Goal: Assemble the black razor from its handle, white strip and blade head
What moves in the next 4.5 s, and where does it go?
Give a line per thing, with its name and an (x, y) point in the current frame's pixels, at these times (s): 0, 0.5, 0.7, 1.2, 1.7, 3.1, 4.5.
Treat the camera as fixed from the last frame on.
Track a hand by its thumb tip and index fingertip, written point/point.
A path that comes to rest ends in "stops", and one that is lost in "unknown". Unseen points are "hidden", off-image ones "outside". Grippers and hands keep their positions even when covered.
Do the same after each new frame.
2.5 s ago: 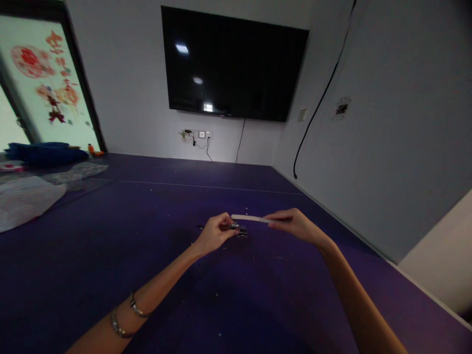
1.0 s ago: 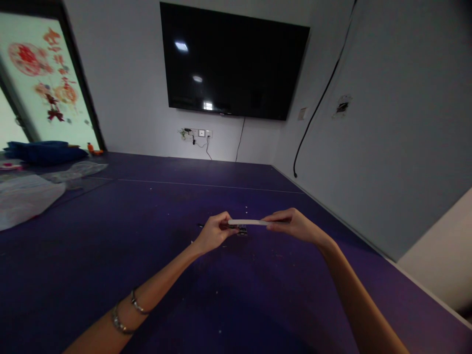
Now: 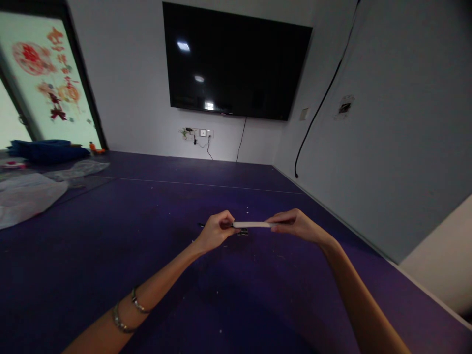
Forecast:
long white strip: (259, 224) (263, 220) (265, 222) (273, 195) (265, 217) (254, 237) (253, 239)
left hand: (242, 231)/(233, 228) (242, 230)/(234, 227) (241, 230)/(234, 227) (241, 229)/(231, 226) (238, 224)/(235, 221) (230, 219)/(233, 220) (233, 225)/(234, 224)
right hand: (272, 229)/(264, 223) (274, 227)/(266, 222) (275, 229)/(266, 224) (282, 206)/(277, 200) (270, 224)/(263, 220) (257, 248)/(253, 237) (255, 252)/(251, 239)

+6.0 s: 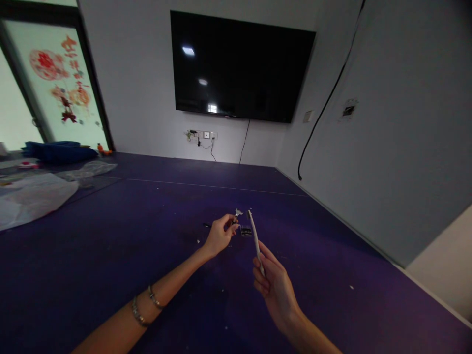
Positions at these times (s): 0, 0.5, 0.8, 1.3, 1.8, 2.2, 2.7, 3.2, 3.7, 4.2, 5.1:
long white strip: (257, 242) (254, 240) (253, 244) (255, 244) (256, 245) (255, 243) (254, 244) (253, 247) (264, 237) (272, 231) (260, 231)
right hand: (259, 256)/(254, 242) (256, 254)/(251, 241) (256, 255)/(251, 243) (257, 254)/(253, 247) (257, 253)/(255, 252) (257, 253)/(252, 247) (257, 255)/(251, 244) (258, 258)/(250, 246) (267, 244)/(259, 241) (271, 236)/(270, 234) (267, 228)/(275, 237)

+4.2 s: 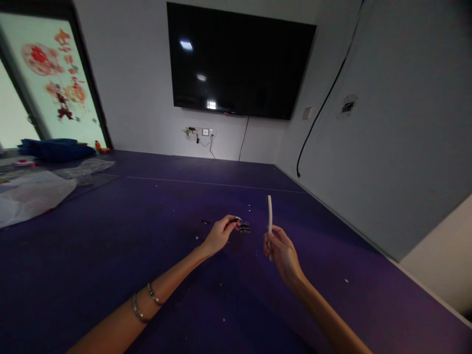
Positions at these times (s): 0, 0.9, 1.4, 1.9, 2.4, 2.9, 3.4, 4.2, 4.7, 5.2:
black and silver razor handle: (233, 221) (234, 224) (235, 223) (240, 239) (241, 241) (242, 244) (236, 232) (234, 233) stops
long white strip: (270, 227) (258, 227) (261, 225) (262, 222) (259, 221) (258, 223) (265, 215) (244, 237) (241, 237) (238, 243)
left hand: (236, 223)/(239, 223) (236, 224)/(242, 224) (240, 225)/(243, 226) (245, 226)/(245, 229) (245, 227)/(246, 230) (245, 230)/(247, 234) (243, 223)/(242, 223) (241, 224)/(240, 224) stops
right hand: (269, 232)/(268, 230) (265, 224)/(273, 233) (266, 224)/(272, 232) (267, 221)/(272, 229) (264, 220)/(270, 230) (262, 222)/(268, 233) (264, 223)/(258, 223) (243, 236)/(238, 248) (242, 238)/(236, 251) (240, 240)/(235, 252)

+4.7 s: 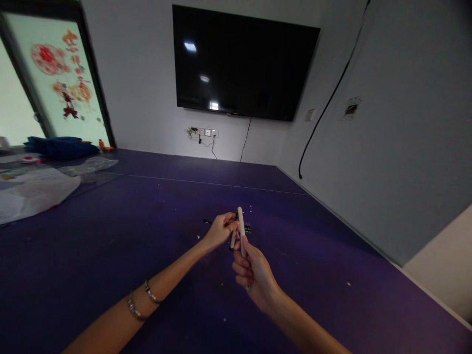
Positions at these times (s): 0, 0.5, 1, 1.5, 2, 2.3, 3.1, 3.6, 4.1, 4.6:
black and silver razor handle: (234, 234) (232, 234) (234, 234) (235, 234) (231, 241) (230, 239) (231, 246) stops
long white strip: (243, 237) (240, 242) (245, 238) (247, 238) (258, 216) (252, 209) (241, 223) (244, 223) stops
left hand: (240, 224)/(240, 225) (240, 223)/(240, 224) (243, 222)/(240, 224) (244, 223)/(242, 225) (240, 230)/(238, 233) (235, 231)/(234, 233) (239, 237)/(236, 237) stops
right hand: (243, 238)/(238, 251) (242, 240)/(236, 252) (246, 238)/(240, 251) (247, 238)/(242, 250) (257, 215)/(251, 216) (256, 211)/(255, 220) (246, 221)/(251, 231) stops

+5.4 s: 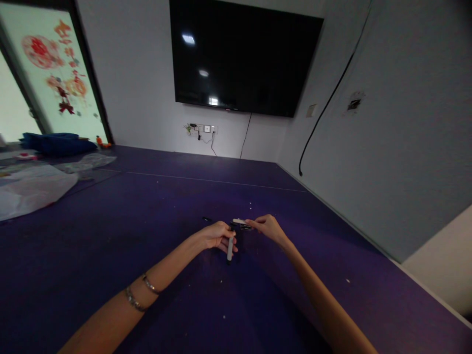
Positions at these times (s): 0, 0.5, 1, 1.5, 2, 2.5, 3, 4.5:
black and silver razor handle: (231, 244) (231, 243) (229, 223) (229, 221) (231, 220) (231, 225) (225, 217) (223, 216)
long white strip: (244, 222) (250, 220) (246, 217) (247, 213) (251, 212) (246, 218) (257, 205) (239, 241)
left hand: (238, 236)/(235, 236) (239, 234)/(236, 233) (236, 222)/(238, 223) (236, 221)/(238, 221) (237, 220)/(238, 220) (239, 223)/(240, 223) (232, 213)/(229, 212) (230, 210)/(229, 209)
right hand: (247, 220)/(252, 231) (253, 218)/(258, 228) (251, 215)/(254, 225) (251, 215)/(251, 222) (255, 214)/(257, 224) (250, 217)/(249, 221) (259, 212)/(253, 215) (239, 231)/(242, 234)

